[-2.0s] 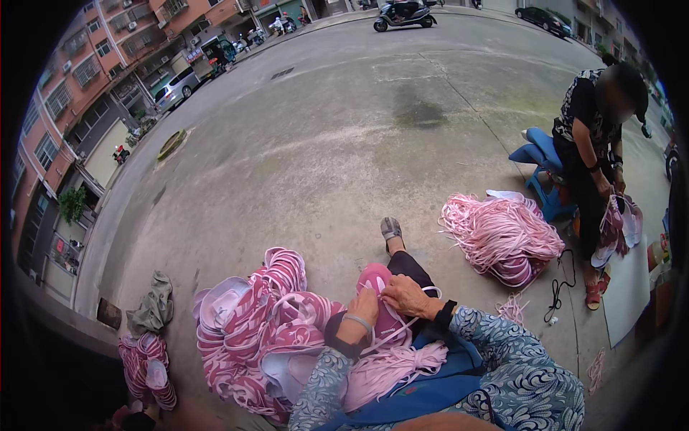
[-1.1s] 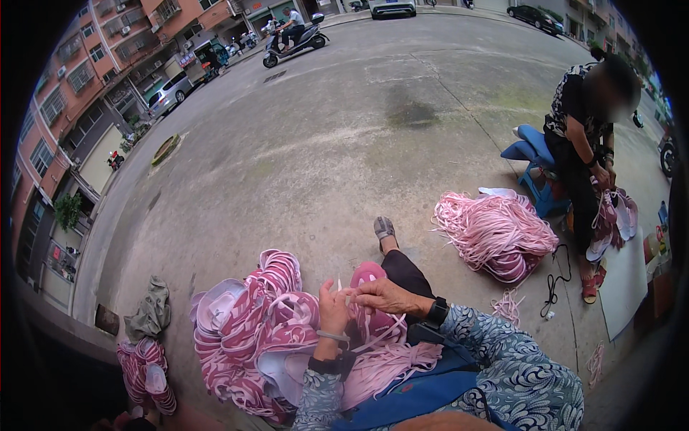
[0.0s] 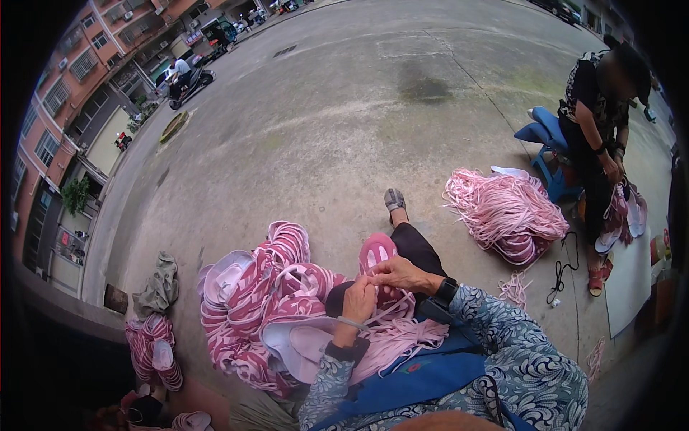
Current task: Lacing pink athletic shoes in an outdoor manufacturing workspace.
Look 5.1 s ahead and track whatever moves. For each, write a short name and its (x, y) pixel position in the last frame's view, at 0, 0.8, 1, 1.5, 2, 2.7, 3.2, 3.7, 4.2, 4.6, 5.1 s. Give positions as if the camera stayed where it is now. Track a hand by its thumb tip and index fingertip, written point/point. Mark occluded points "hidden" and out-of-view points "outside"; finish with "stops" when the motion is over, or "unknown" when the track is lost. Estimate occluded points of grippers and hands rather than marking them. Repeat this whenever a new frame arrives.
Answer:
pale pink shoelace: (385, 307) (390, 304) (388, 306) (389, 305) (306, 276) (232, 329) (227, 324) (392, 284) (392, 278) (393, 279) (398, 277)
left hand: (372, 282)/(377, 283) (375, 277)/(377, 287) (373, 280)/(377, 290) (375, 279)/(376, 283) (186, 277)/(201, 276) unknown
right hand: (374, 276)/(372, 280) (379, 277)/(375, 278) (375, 276)/(371, 279) (375, 267)/(374, 275) (396, 272)/(396, 271) (387, 288)/(387, 267) (383, 263)/(380, 251) (394, 255)/(383, 237) (390, 255)/(385, 252) (459, 201)/(448, 221) (484, 215)/(476, 208)

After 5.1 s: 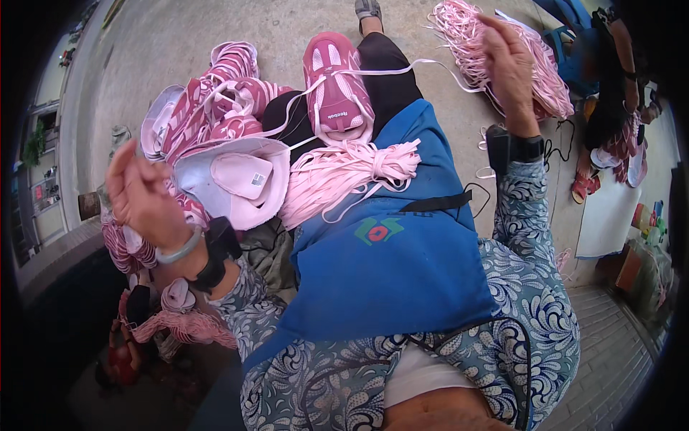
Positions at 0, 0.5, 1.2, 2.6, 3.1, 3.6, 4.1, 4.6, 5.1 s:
pale pink shoelace: (344, 73) (332, 72) (329, 71) (316, 65) (329, 70) stops
left hand: (133, 161)/(129, 138) (313, 92)/(308, 87) (303, 56)/(298, 58) unknown
right hand: (490, 30)/(479, 19) (353, 72)/(350, 60) (348, 67)/(343, 53) (381, 71)/(376, 66) (354, 59)/(355, 55) (353, 65)/(357, 61) (353, 64)/(358, 62) (350, 64)/(360, 68) (348, 67)/(357, 72)

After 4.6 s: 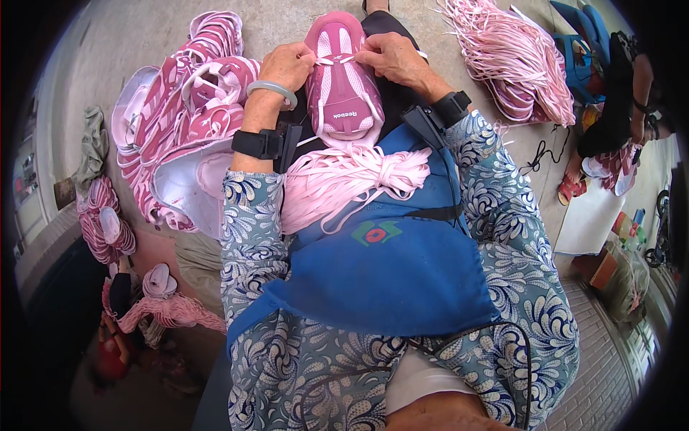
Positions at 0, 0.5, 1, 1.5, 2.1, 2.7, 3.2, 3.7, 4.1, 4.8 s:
pink athletic shoe upper: (342, 80) (343, 82) (345, 79) (344, 82) (345, 80) (347, 81) (347, 77) (349, 79) (355, 76) (358, 78)
pale pink shoelace: (337, 60) (335, 61) (337, 57) (338, 60) (327, 53) (330, 57) (343, 57) (346, 59) (353, 56) (357, 54)
left hand: (313, 56)/(311, 59) (317, 55)/(311, 56) (317, 55)/(311, 57) (320, 54)/(312, 56) (320, 58)/(312, 63) (325, 55)/(316, 58) (325, 75)/(316, 54) (333, 83)/(322, 58) (342, 70)/(330, 48) (355, 64)/(346, 63)
right hand: (357, 54)/(367, 58) (355, 56)/(363, 62) (358, 53)/(367, 54) (357, 54)/(363, 45) (340, 46)/(348, 44) (343, 47)/(350, 42) (367, 80)/(374, 57) (370, 74)/(369, 50) (370, 71)/(375, 56) (377, 67)/(364, 52)

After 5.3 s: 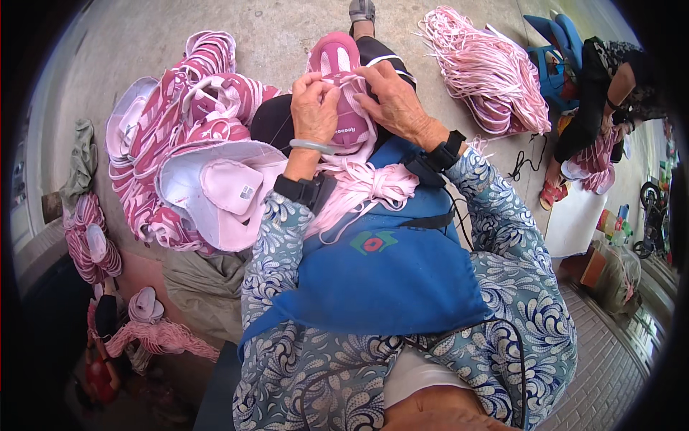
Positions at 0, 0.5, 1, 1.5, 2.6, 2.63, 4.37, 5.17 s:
pale pink shoelace: (344, 79) (342, 74) (330, 75) (329, 77) (395, 134) (396, 132) (324, 118) (337, 87)
left hand: (339, 88)/(332, 86) (332, 95)/(320, 75) (325, 83)/(320, 67) (321, 82)/(327, 73) (486, 246)/(481, 249) (487, 251)/(481, 253) (332, 110)/(345, 128) (134, 238)/(147, 239)
right hand: (361, 94)/(355, 77) (333, 109)/(337, 111) (336, 83)/(343, 79) (338, 84)/(341, 80) (377, 93)/(356, 119) (374, 93)/(356, 115) (336, 247)/(344, 231) (418, 83)/(418, 94)

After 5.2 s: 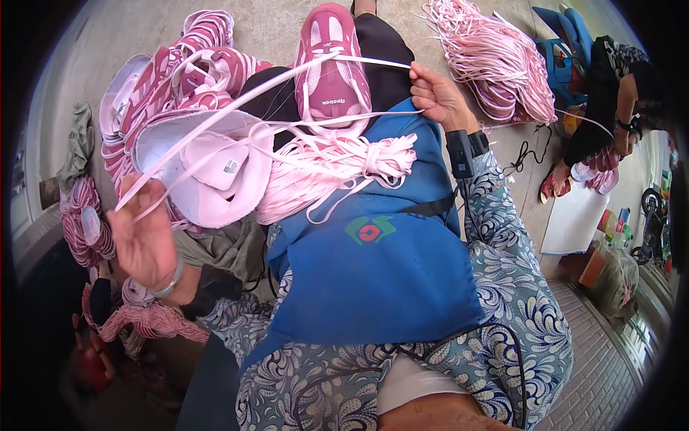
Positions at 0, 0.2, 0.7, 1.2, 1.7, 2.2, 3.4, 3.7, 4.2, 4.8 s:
pale pink shoelace: (326, 58) (333, 58) (337, 55) (329, 58) (330, 57) (326, 58) (328, 60) (329, 55) (307, 59) (328, 56)
left hand: (116, 211)/(128, 213) (82, 290)/(86, 291) (66, 367)/(62, 342) (289, 81)/(287, 82) (282, 62)/(280, 61) (280, 80)/(279, 81) (289, 70)/(291, 68) (283, 67)/(282, 71) (293, 72)/(287, 73) (294, 54)/(290, 56)
right hand: (415, 61)/(415, 72) (425, 58)/(427, 66) (452, 36)/(447, 39) (377, 59)/(371, 49) (399, 47)/(397, 44) (387, 111)/(387, 102) (391, 104)/(389, 101) (370, 75)/(368, 72) (328, 61)/(318, 56) (392, 86)/(389, 78)

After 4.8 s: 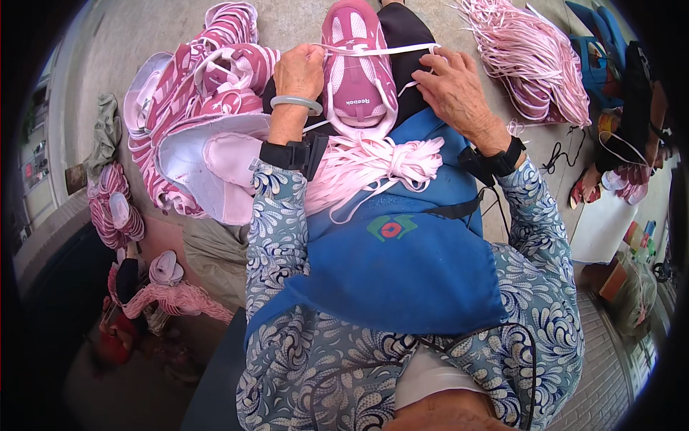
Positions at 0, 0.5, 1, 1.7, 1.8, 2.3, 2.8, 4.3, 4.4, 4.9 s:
pink athletic shoe upper: (357, 71) (355, 73) (356, 76) (358, 82) (359, 83) (360, 85) (363, 87) (363, 66) (367, 69) (367, 62)
left hand: (321, 49)/(317, 50) (321, 52)/(317, 57) (320, 61)/(318, 64) (322, 61)/(318, 65) (323, 60)/(318, 62) (328, 61)/(319, 64) (336, 59)/(324, 62) (339, 73)/(334, 57) (343, 75)/(337, 60) (344, 67)/(335, 55)
right hand: (424, 83)/(421, 75) (406, 76)/(405, 74) (392, 55)/(395, 52) (390, 62)/(391, 58) (391, 61)/(392, 58) (384, 59)/(387, 54) (380, 61)/(388, 61) (378, 59)/(382, 55) (377, 62)/(378, 56) (347, 110)/(350, 116)

